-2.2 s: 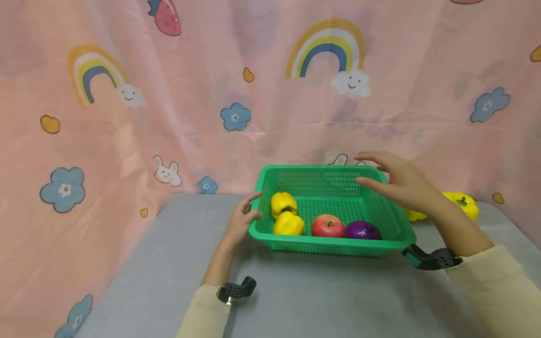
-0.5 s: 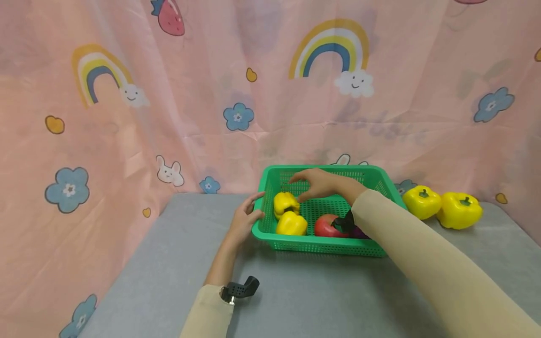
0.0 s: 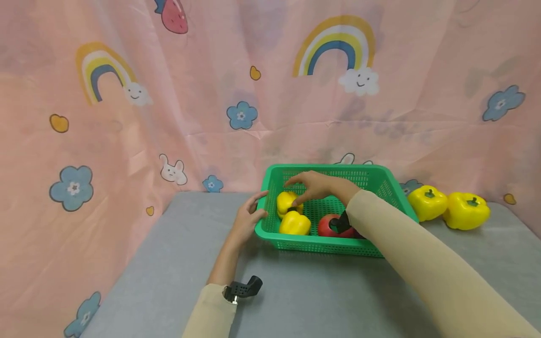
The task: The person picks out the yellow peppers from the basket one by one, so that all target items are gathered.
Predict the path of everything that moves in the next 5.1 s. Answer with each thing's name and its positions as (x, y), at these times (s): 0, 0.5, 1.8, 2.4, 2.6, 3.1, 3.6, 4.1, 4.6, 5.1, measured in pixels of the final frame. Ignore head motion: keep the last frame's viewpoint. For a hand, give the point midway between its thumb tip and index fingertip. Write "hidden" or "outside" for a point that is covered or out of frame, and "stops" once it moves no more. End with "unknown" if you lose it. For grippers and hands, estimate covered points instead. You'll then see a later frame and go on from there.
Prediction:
yellow bell pepper: (288, 203) (288, 203) (311, 188) (371, 189) (394, 192) (421, 203) (416, 202) (418, 202) (421, 201) (426, 196)
right hand: (296, 195) (292, 199) (315, 182) (379, 177) (404, 178) (432, 190) (421, 196) (419, 201) (422, 200) (432, 192)

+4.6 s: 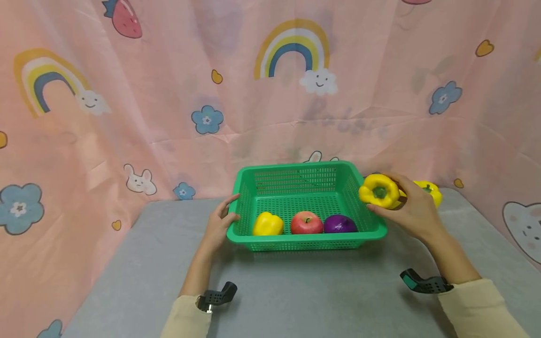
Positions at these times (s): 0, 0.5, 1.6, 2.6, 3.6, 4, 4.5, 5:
yellow bell pepper: (379, 192) (383, 187) (417, 177) (433, 202) (429, 220) stops
right hand: (380, 190) (389, 183) (427, 170) (445, 194) (440, 211) (437, 212) (441, 211) (443, 211)

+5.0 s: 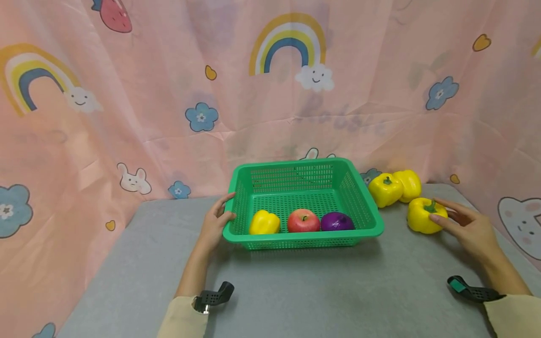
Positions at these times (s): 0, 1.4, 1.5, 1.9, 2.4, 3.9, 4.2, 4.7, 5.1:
yellow bell pepper: (265, 223) (265, 223) (265, 223) (265, 223) (265, 223) (265, 223) (259, 224) (256, 223) (253, 222)
right hand: (439, 207) (411, 178) (398, 176) (355, 172) (307, 184) (263, 210) (263, 212) (262, 218) (261, 218)

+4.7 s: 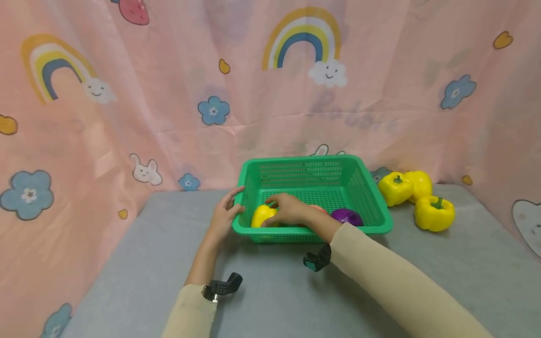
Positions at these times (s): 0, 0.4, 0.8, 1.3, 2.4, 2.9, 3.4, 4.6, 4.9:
yellow bell pepper: (265, 217) (262, 216) (263, 216) (266, 214) (314, 201) (353, 192) (390, 189) (403, 197) (401, 201)
right hand: (270, 212) (269, 212) (267, 213) (269, 209) (321, 194) (363, 184) (401, 181) (409, 191) (405, 197)

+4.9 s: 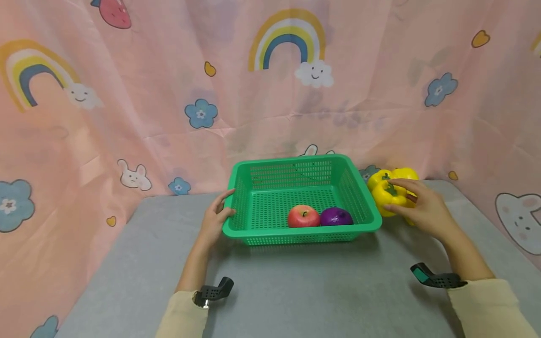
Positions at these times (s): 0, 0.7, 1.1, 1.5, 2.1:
yellow bell pepper: (390, 198) (385, 209) (385, 209) (388, 208) (390, 208)
right hand: (393, 194) (386, 203) (386, 203) (389, 204) (392, 205)

